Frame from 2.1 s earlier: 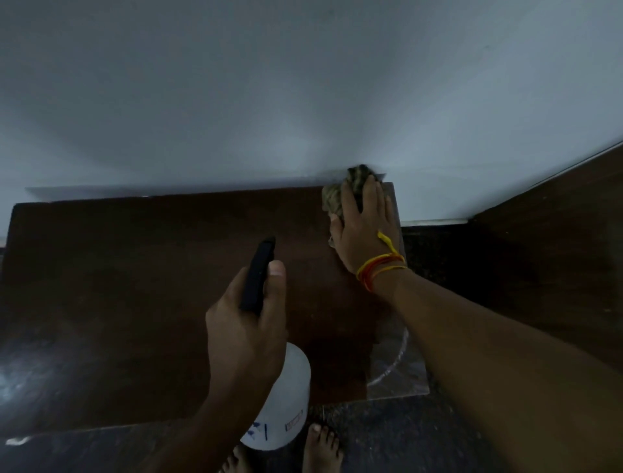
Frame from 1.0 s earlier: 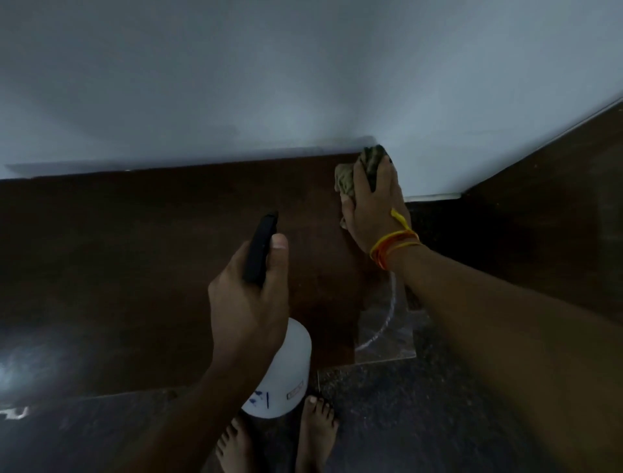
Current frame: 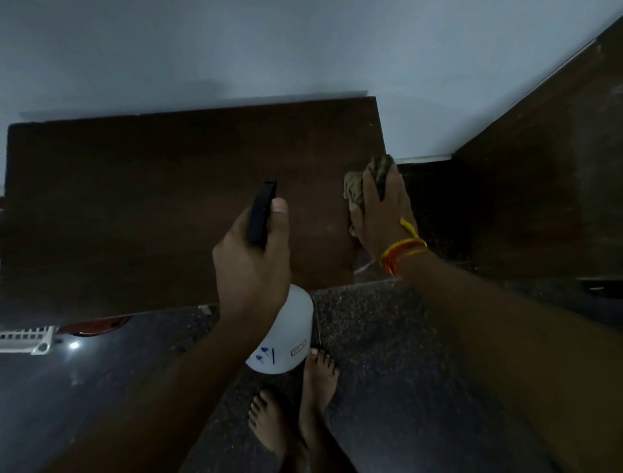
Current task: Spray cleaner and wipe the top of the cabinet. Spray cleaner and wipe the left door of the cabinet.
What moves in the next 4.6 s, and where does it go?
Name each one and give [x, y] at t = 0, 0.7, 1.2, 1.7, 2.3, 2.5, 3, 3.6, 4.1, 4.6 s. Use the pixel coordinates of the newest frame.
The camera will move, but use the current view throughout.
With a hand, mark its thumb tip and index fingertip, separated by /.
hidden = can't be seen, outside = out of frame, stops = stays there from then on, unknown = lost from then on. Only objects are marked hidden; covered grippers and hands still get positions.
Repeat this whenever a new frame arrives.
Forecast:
white spray bottle with black nozzle: [287, 320] [245, 378] [220, 431] outside outside [224, 466] [179, 453] [145, 444] [122, 447] [141, 443]
green striped cleaning cloth: [367, 183] [363, 236] [396, 251] [394, 249] [363, 237] [351, 228] [286, 258] [201, 296] [167, 354] [200, 358]
left hand: [280, 197]/[291, 225] [247, 248]/[259, 271] [230, 299]/[242, 303] [239, 352]/[248, 361] [223, 381]/[237, 371] [207, 394]/[223, 381] unknown
right hand: [355, 206]/[369, 174] [347, 261]/[363, 232] [382, 270]/[402, 243] [380, 268]/[400, 237] [347, 258]/[365, 225] [335, 244]/[354, 214] unknown

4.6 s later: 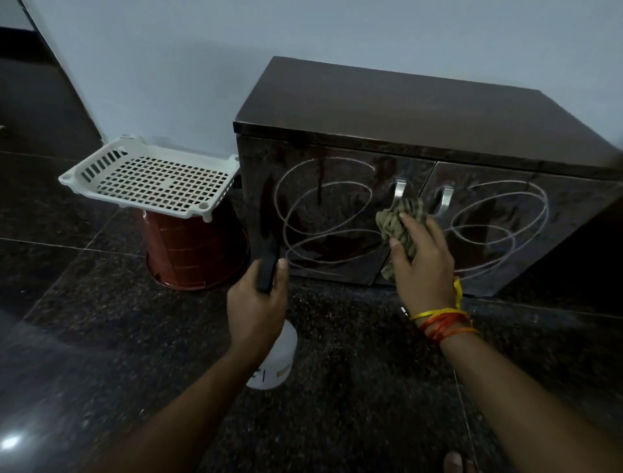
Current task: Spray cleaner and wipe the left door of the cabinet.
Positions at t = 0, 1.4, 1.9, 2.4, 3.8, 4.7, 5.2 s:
white spray bottle with black nozzle: [278, 345] [284, 384] [255, 388] [279, 384] [310, 307] [265, 301] [256, 302]
green striped cleaning cloth: [399, 226] [421, 248] [399, 250] [393, 230] [341, 155] [298, 150] [259, 144]
left hand: [281, 260]/[281, 282] [333, 303]/[320, 315] [266, 293]/[263, 321] [296, 302]/[292, 321] [315, 244]/[315, 247] [262, 237]/[267, 239] [253, 239]/[259, 241]
right hand: [396, 239]/[404, 212] [415, 259]/[424, 235] [394, 258]/[402, 235] [385, 244]/[396, 219] [335, 181]/[325, 147] [301, 174]/[283, 143] [268, 166]/[243, 137]

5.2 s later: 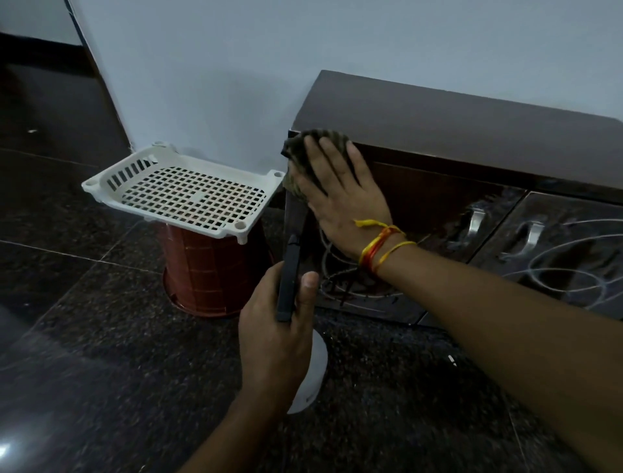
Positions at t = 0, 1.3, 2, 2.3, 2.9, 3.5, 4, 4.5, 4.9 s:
white spray bottle with black nozzle: [312, 361] [291, 376] [284, 366] [293, 370] [290, 359] [286, 370] [297, 374] [319, 371] [339, 373]
green striped cleaning cloth: [313, 159] [295, 202] [300, 243] [300, 235] [285, 275] [278, 289] [329, 301] [346, 306] [343, 273]
left hand: [313, 276]/[315, 277] [299, 289]/[304, 280] [294, 297]/[294, 288] [302, 304]/[301, 294] [296, 304]/[297, 287] [288, 316]/[285, 303] [299, 315]/[294, 302] [323, 313]/[315, 302] [344, 320]/[334, 291]
right hand: [319, 185]/[296, 150] [305, 223]/[277, 199] [310, 265]/[283, 245] [305, 255]/[283, 233] [295, 291]/[269, 276] [288, 311]/[267, 294] [344, 316]/[318, 307] [359, 319]/[335, 307] [359, 292]/[331, 275]

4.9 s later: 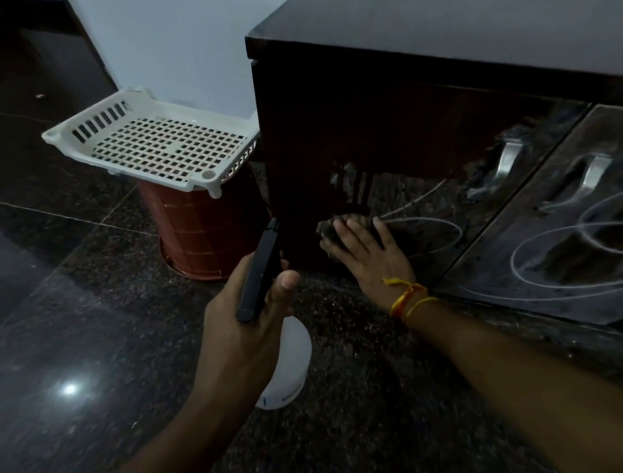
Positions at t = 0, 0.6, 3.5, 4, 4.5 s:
white spray bottle with black nozzle: [289, 352] [295, 350] hidden hidden [371, 352]
green striped cleaning cloth: [344, 233] [356, 225] hidden hidden [449, 240]
left hand: [295, 284]/[296, 248] [303, 274]/[304, 245] unknown
right hand: [363, 255]/[327, 234] [368, 243]/[340, 216] unknown

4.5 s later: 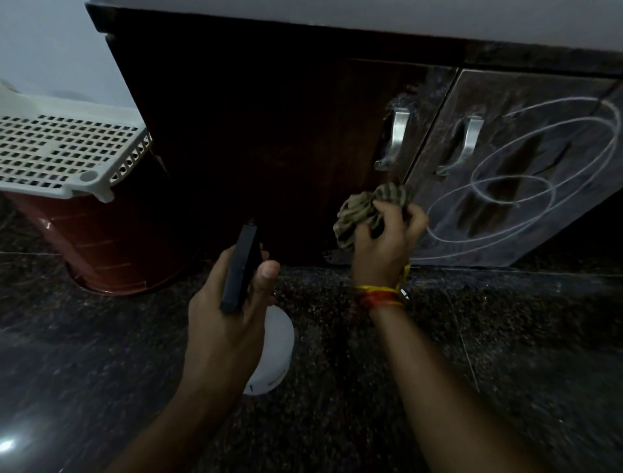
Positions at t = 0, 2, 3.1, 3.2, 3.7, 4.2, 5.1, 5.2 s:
white spray bottle with black nozzle: [273, 341] [294, 340] [335, 352] [334, 347] [327, 346] [325, 345] [283, 359] [285, 357]
green striped cleaning cloth: [367, 213] [367, 212] [412, 114] [407, 113] [389, 106] [382, 117] [374, 121] [375, 137]
left hand: [282, 282]/[273, 235] [298, 269]/[287, 226] [340, 291]/[330, 236] [341, 291]/[329, 235] [333, 288]/[318, 225] [331, 287]/[319, 230] [299, 285]/[291, 227] [301, 284]/[292, 225]
right hand: [369, 224]/[374, 207] [370, 224]/[383, 192] [436, 125]/[437, 83] [431, 125]/[433, 82] [400, 129]/[393, 86] [389, 138]/[387, 102] [390, 142]/[380, 101] [387, 158]/[374, 120]

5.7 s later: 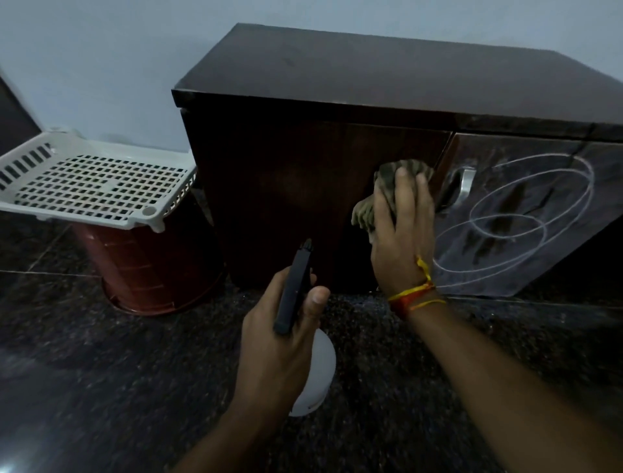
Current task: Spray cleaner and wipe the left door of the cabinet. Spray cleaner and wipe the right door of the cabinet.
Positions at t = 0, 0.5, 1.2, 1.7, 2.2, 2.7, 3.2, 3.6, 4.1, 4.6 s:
white spray bottle with black nozzle: [315, 363] [333, 354] [423, 345] [526, 336] [588, 354] outside outside [539, 409] [494, 419] [462, 446]
green striped cleaning cloth: [389, 192] [393, 200] [429, 225] [527, 241] [566, 249] outside outside outside [585, 291] [589, 298]
left hand: [328, 300]/[321, 264] [347, 295]/[335, 252] [436, 289]/[404, 254] [546, 271]/[505, 243] [620, 269]/[592, 263] outside outside [556, 327]/[538, 326] [508, 333]/[490, 331] [487, 357]/[470, 354]
right hand: [389, 210]/[386, 179] [403, 222]/[384, 185] [454, 227]/[436, 206] [547, 250]/[553, 212] [585, 265]/[593, 227] outside outside outside [604, 304]/[611, 267] [608, 312]/[614, 273]

